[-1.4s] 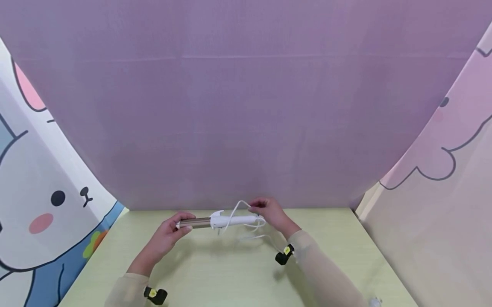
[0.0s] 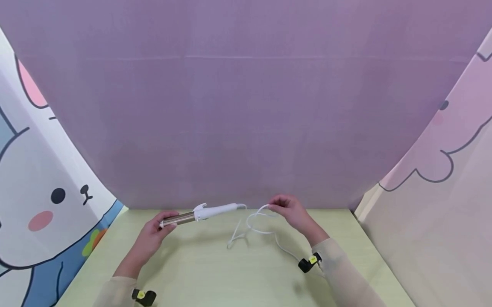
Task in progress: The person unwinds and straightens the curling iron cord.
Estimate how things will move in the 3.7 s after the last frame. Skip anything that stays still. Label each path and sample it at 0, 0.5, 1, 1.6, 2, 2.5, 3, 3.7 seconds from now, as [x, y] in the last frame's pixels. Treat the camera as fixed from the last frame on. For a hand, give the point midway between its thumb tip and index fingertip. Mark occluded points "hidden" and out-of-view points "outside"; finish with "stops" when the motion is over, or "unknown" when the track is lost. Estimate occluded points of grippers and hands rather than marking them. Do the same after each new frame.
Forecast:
white curling iron with cord: [202, 213] [185, 217] [176, 222] [171, 227] [168, 233] stops
left hand: [174, 219] [159, 223] [151, 229] [147, 234] [144, 238] [142, 242] stops
right hand: [267, 207] [274, 210] [280, 216] [284, 220] [284, 224] [282, 231] [282, 236] [282, 238]

